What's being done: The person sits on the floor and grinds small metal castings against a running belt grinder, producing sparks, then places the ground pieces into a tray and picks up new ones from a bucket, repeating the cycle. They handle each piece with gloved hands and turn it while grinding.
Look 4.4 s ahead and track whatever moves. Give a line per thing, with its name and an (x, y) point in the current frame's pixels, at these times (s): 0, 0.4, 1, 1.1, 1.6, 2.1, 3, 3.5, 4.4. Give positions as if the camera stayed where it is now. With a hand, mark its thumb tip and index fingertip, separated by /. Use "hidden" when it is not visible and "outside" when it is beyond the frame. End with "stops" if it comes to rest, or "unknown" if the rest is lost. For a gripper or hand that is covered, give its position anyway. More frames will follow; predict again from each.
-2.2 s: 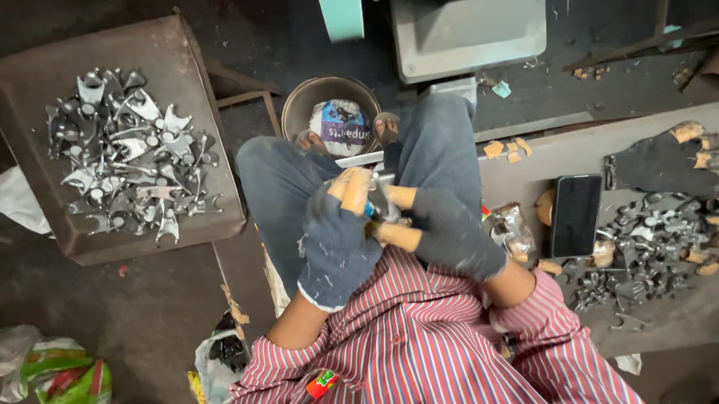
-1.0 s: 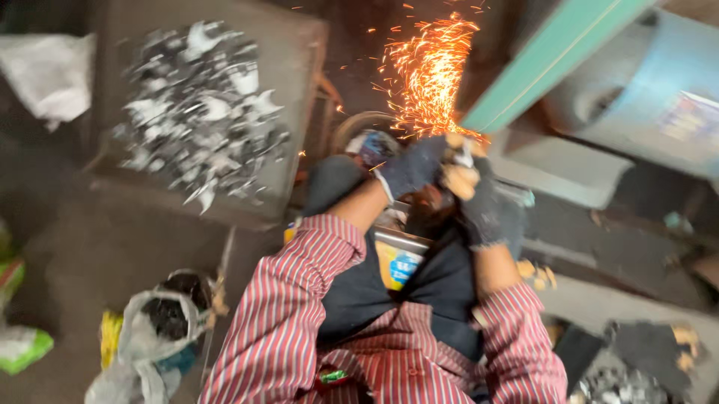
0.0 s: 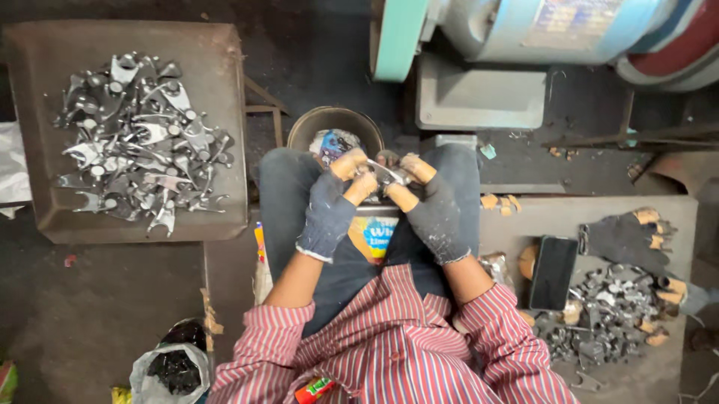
metal fork casting: (384, 173) (388, 113) (402, 90) (389, 86) (404, 121) (385, 88) (384, 85) (396, 84) (396, 132)
left hand: (367, 181)/(364, 159) (381, 127)/(376, 130) (400, 92)/(400, 90) (389, 89)/(389, 84) (398, 135)/(392, 118) (391, 99)/(384, 94) (379, 86)/(378, 88) (396, 81)/(393, 90) (393, 156)/(397, 118)
right hand: (393, 189)/(400, 162) (388, 109)/(368, 113) (409, 86)/(400, 89) (398, 85)/(390, 88) (402, 116)/(415, 98) (388, 88)/(388, 96) (385, 83)/(381, 89) (404, 79)/(396, 80) (398, 142)/(408, 131)

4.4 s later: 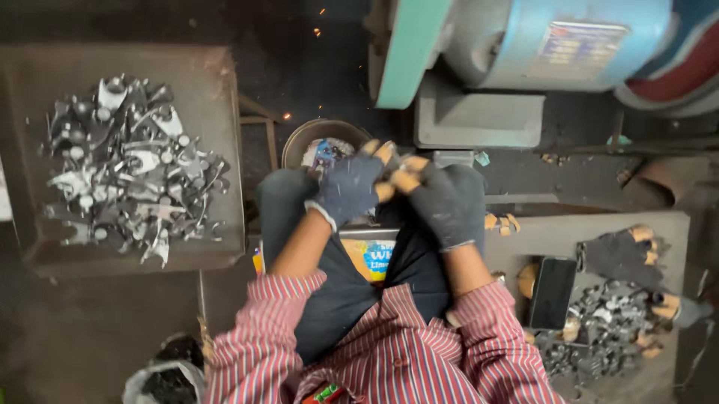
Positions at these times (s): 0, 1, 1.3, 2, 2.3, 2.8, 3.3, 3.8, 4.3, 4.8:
metal fork casting: (393, 164) (391, 160) (398, 176) (389, 126) (394, 147) (377, 116) (413, 103) hidden hidden hidden
metal fork casting: hidden hidden hidden hidden hidden hidden hidden hidden (382, 187) (395, 128)
left hand: (390, 186)/(394, 149) (389, 187)/(384, 142) (408, 202)/(404, 150) (391, 132)/(393, 116) (400, 173)/(404, 144) (374, 118)/(374, 118) (414, 118)/(420, 121) (202, 148)/(191, 136) (386, 212)/(365, 155) (409, 157)/(414, 131)
right hand: (396, 177)/(406, 165) (382, 177)/(395, 149) (408, 175)/(389, 159) (376, 140)/(377, 134) (390, 147)/(389, 127) (378, 116)/(373, 123) (419, 89)/(402, 107) (358, 173)/(361, 154) (383, 203)/(373, 204) (389, 150)/(384, 116)

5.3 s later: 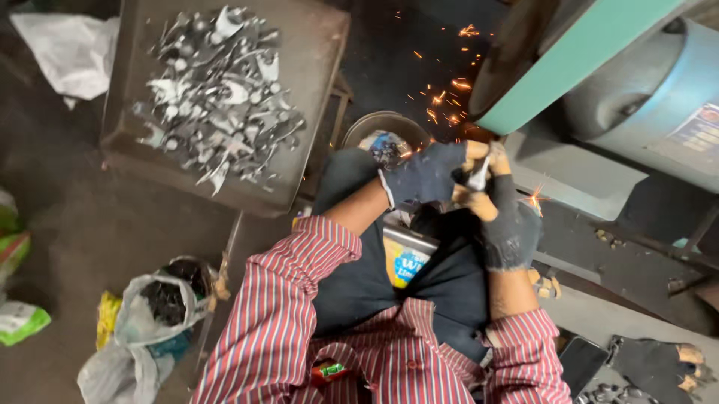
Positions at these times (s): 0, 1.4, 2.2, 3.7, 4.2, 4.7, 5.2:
metal fork casting: hidden (299, 119) (458, 219) hidden hidden hidden hidden
metal fork casting: hidden hidden hidden hidden (455, 214) (485, 154) (477, 178)
left hand: (463, 197)/(481, 157) (302, 127)/(296, 113) (457, 247)/(477, 200) (298, 106)/(298, 96) (431, 230)/(443, 186) (491, 187)/(502, 163) (475, 202)/(497, 161)
right hand: (452, 185)/(458, 153) (406, 225)/(411, 195) (453, 222)/(443, 206) (395, 227)/(410, 193) (441, 227)/(443, 205) (473, 163)/(475, 140) (458, 197)/(491, 146)

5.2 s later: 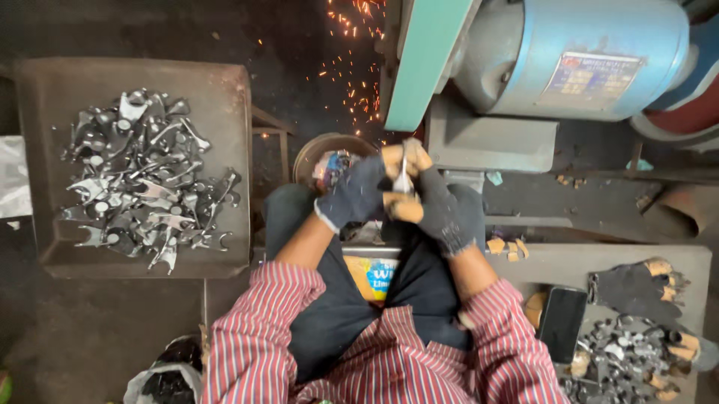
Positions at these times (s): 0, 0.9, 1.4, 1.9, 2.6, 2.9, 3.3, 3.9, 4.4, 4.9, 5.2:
metal fork casting: hidden (282, 158) (387, 195) (385, 140) (423, 137) (410, 168) (391, 136) (394, 146) (391, 134) (407, 134) (413, 136)
left hand: (409, 199)/(415, 155) (281, 164)/(272, 150) (384, 210)/(380, 193) (388, 151)/(391, 148) (422, 140)/(422, 135) (403, 179)/(398, 158) (392, 146)/(392, 137) (397, 155)/(392, 141) (384, 132)/(386, 128) (405, 132)/(401, 135) (414, 137)/(409, 134)
right hand: (392, 200)/(405, 144) (343, 226)/(351, 189) (398, 190)/(385, 190) (394, 141)/(389, 144) (434, 139)/(425, 134) (409, 167)/(422, 147) (389, 135)/(388, 137) (398, 146)/(385, 143) (393, 132)/(388, 136) (412, 131)/(402, 129) (421, 133)/(411, 138)

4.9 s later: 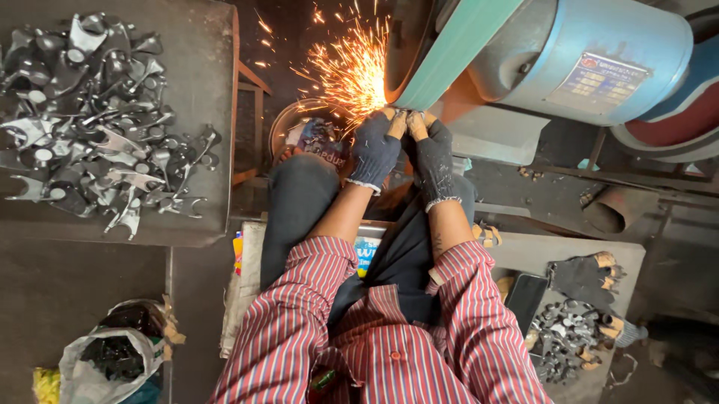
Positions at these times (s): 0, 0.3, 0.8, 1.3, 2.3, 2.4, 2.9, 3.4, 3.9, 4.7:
metal fork casting: (407, 112) (412, 115) (404, 162) (394, 125) (408, 144) (396, 123) (395, 148) (384, 112) (426, 114) hidden
left hand: (405, 110)/(399, 112) (414, 116)/(407, 113) (402, 184)/(408, 139) (397, 136)/(405, 125) (407, 170)/(416, 150) (406, 130)/(418, 121) (398, 145)/(403, 129) (382, 117)/(376, 107) (424, 132)/(420, 140) (406, 192)/(408, 141)
right hand: (414, 110)/(403, 107) (421, 113)/(409, 117) (401, 173)/(405, 157) (384, 126)/(381, 116) (400, 171)/(400, 134) (384, 141)/(388, 113) (394, 148)/(396, 126) (386, 113)/(381, 116) (440, 111)/(424, 117) (408, 177)/(413, 165)

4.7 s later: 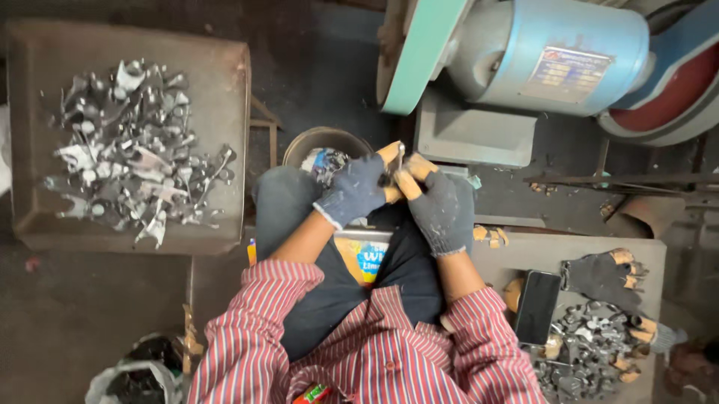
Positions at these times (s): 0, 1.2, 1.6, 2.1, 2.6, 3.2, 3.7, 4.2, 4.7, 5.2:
metal fork casting: hidden hidden (322, 160) (396, 199) (395, 135) hidden hidden hidden hidden hidden
metal fork casting: hidden hidden hidden hidden hidden hidden (371, 178) (386, 197) (383, 123) (401, 126)
left hand: (403, 194)/(401, 147) (244, 146)/(236, 140) (326, 176)/(296, 136) (397, 230)/(402, 185) (404, 150)/(409, 131) (246, 169)/(238, 169) (369, 212)/(338, 167) (372, 202)/(369, 186) (381, 142)/(375, 132) (400, 127)/(397, 129)
right hand: (401, 175)/(406, 165) (372, 189)/(382, 170) (357, 175)/(338, 179) (377, 223)/(383, 218) (383, 135)/(379, 124) (373, 193)/(378, 171) (370, 193)/(360, 192) (384, 210)/(392, 178) (386, 110)/(373, 119) (408, 123)/(396, 123)

